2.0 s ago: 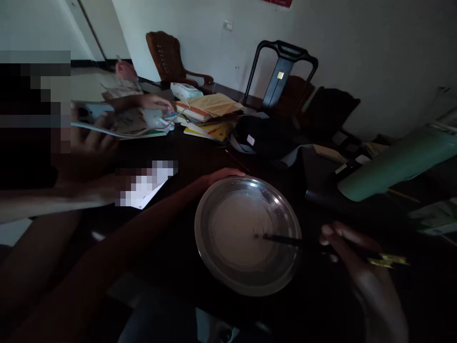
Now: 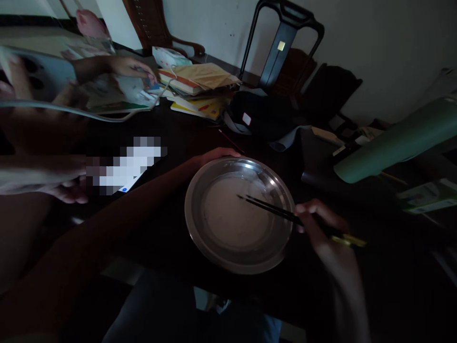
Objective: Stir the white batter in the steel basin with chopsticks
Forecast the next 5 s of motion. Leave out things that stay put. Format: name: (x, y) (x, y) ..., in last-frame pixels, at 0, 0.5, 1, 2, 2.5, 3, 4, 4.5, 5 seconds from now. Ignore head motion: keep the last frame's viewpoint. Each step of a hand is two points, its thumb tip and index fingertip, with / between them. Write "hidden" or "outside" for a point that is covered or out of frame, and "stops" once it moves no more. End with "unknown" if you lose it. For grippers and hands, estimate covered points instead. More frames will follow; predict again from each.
pair of black chopsticks with gold bands: (301, 220) (317, 221) (322, 229) (277, 222) (287, 214) (291, 215) (282, 212) (278, 203) (290, 196)
right hand: (296, 209)/(302, 227) (304, 211)/(305, 220) (300, 217)/(298, 225) (280, 220)/(275, 221) (290, 216)/(283, 214) (290, 213)/(284, 214) (272, 207)/(269, 214) (265, 200)/(264, 209) (287, 198)/(282, 204)

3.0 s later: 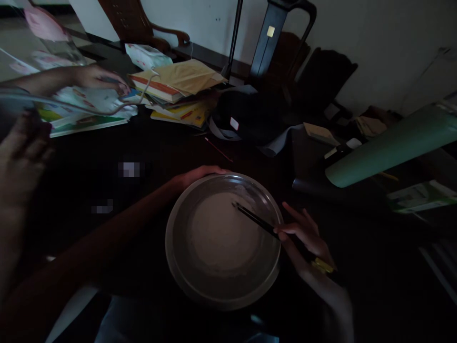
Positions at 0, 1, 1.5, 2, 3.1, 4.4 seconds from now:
pair of black chopsticks with gold bands: (280, 236) (267, 243) (263, 236) (278, 220) (282, 226) (278, 235)
left hand: (215, 165)/(226, 169) (180, 162)/(194, 163) (86, 100)/(123, 104) unknown
right hand: (278, 235)/(273, 235) (257, 238)/(255, 245) (249, 234)/(248, 243) (274, 223)/(270, 229) (285, 219)/(279, 231) (284, 223)/(275, 229)

